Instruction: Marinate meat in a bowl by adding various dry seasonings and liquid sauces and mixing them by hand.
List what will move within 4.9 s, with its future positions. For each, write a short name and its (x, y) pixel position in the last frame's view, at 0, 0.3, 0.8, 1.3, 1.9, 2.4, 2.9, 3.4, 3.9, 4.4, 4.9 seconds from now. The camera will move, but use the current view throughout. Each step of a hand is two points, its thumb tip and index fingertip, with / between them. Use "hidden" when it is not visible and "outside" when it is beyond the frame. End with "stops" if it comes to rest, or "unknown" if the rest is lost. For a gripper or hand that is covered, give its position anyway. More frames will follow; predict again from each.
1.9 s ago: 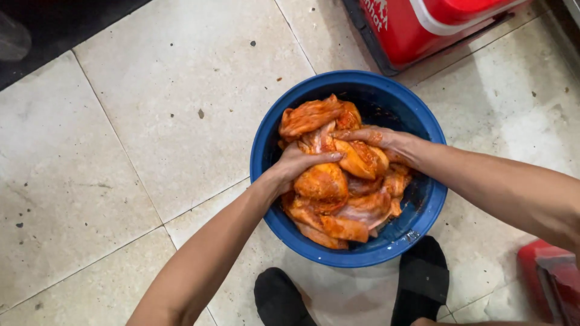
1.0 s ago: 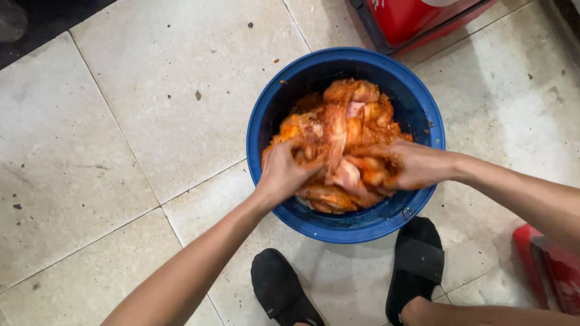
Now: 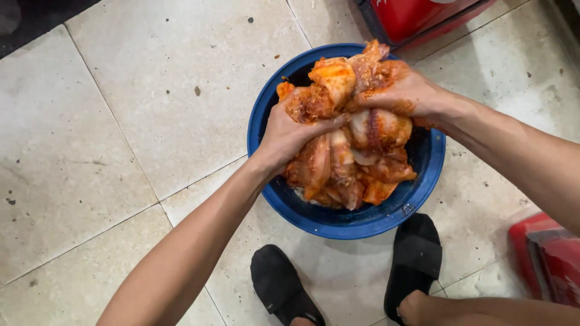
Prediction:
pile of orange marinated meat pieces: (349, 127) (340, 144) (336, 136) (334, 137) (338, 143) (335, 128) (341, 143) (336, 131) (342, 147) (339, 148) (330, 135)
left hand: (340, 121)/(332, 97) (311, 131)/(310, 126) (322, 150)/(307, 136) (321, 151)/(299, 145) (341, 169)/(332, 149) (338, 154)/(325, 146) (343, 161)/(351, 169) (344, 161)/(339, 169) (346, 161)/(353, 166) (343, 136)/(346, 136) (304, 130)/(313, 125)
right hand: (358, 102)/(348, 85) (357, 139)/(359, 109) (352, 164)/(314, 121) (366, 148)/(367, 125) (350, 154)/(337, 143) (360, 133)/(347, 98) (380, 183)/(375, 171) (370, 165)/(361, 160) (355, 160)/(336, 166) (369, 128)/(347, 131) (318, 135)/(318, 104)

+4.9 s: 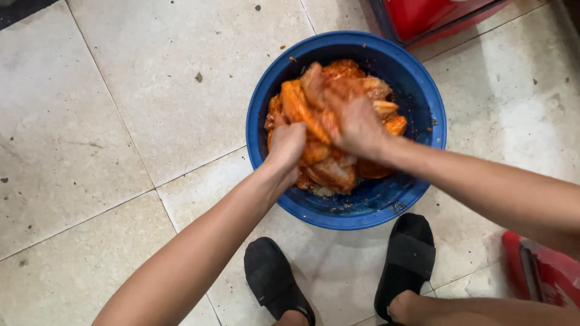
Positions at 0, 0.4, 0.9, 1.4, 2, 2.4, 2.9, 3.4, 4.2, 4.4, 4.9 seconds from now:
pile of orange marinated meat pieces: (333, 127) (338, 134) (338, 134) (336, 144) (334, 135) (337, 135) (337, 133) (340, 145) (338, 147) (335, 137) (338, 135)
left hand: (308, 121)/(317, 117) (306, 142)/(294, 121) (326, 143)/(293, 102) (320, 129)/(312, 112) (324, 171)/(320, 129) (310, 159)/(317, 138) (318, 147)/(285, 118) (311, 99)/(315, 105) (326, 197)/(331, 149) (314, 132)/(326, 115) (318, 168)/(324, 150)
right hand: (322, 126)/(323, 96) (341, 127)/(333, 106) (370, 131)/(356, 116) (340, 107)/(334, 95) (322, 119)/(314, 89) (343, 115)/(342, 90) (356, 95)/(362, 80) (330, 99)/(324, 109) (351, 182)/(336, 141) (360, 119)/(345, 95) (371, 153)/(369, 120)

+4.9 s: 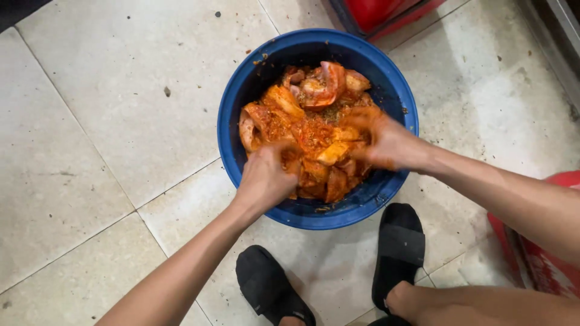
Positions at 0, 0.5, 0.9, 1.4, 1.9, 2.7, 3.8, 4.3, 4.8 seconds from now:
pile of orange marinated meat pieces: (313, 133) (313, 146) (305, 134) (310, 140) (311, 140) (303, 144) (314, 144) (308, 148) (310, 147)
left hand: (296, 171)/(301, 151) (293, 121)/(283, 107) (279, 102)/(279, 90) (291, 135)/(259, 111) (328, 151)/(277, 96) (267, 135)/(242, 113) (283, 105)/(278, 102) (292, 101)/(291, 90) (303, 122)/(303, 112)
right hand: (348, 148)/(343, 114) (301, 133)/(295, 132) (303, 109)/(293, 93) (317, 148)/(336, 95) (324, 84)/(312, 96) (272, 142)/(265, 121) (329, 102)/(336, 99) (291, 94)/(282, 93) (320, 123)/(318, 124)

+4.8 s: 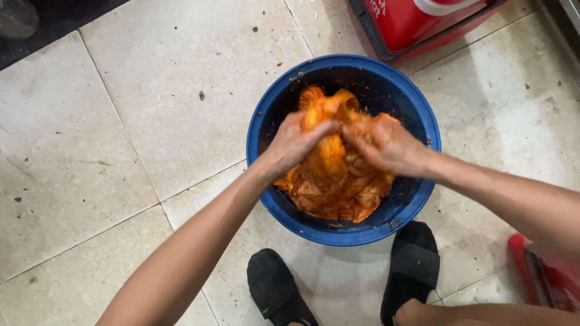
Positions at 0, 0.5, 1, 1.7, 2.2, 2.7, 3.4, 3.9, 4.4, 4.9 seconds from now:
pile of orange marinated meat pieces: (337, 154) (339, 155) (340, 154) (339, 159) (338, 152) (339, 159) (340, 141) (333, 153) (333, 142) (334, 143)
left hand: (333, 130)/(333, 120) (326, 119)/(323, 123) (341, 117)/(338, 103) (333, 164)/(309, 118) (328, 129)/(320, 131) (334, 156)/(303, 133) (336, 151)/(324, 122) (330, 161)/(325, 159) (331, 174)/(321, 134) (325, 169)/(293, 137)
right hand: (349, 132)/(347, 133) (334, 131)/(342, 98) (339, 129)/(328, 118) (339, 158)/(338, 101) (359, 128)/(356, 126) (348, 148)/(337, 152) (362, 123)/(354, 117) (341, 154)/(335, 152) (346, 152)/(330, 129) (361, 163)/(353, 128)

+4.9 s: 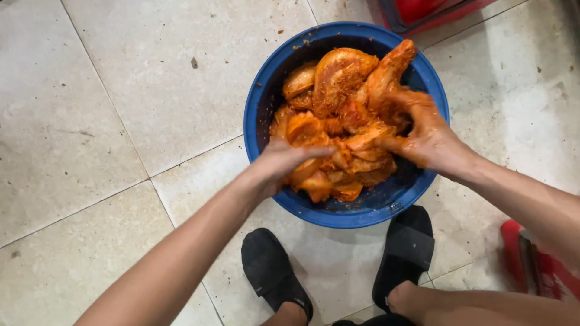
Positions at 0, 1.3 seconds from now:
pile of orange marinated meat pieces: (343, 125) (339, 136)
left hand: (333, 153)/(297, 116) (317, 90)/(297, 90)
right hand: (371, 147)/(364, 109) (376, 94)/(375, 98)

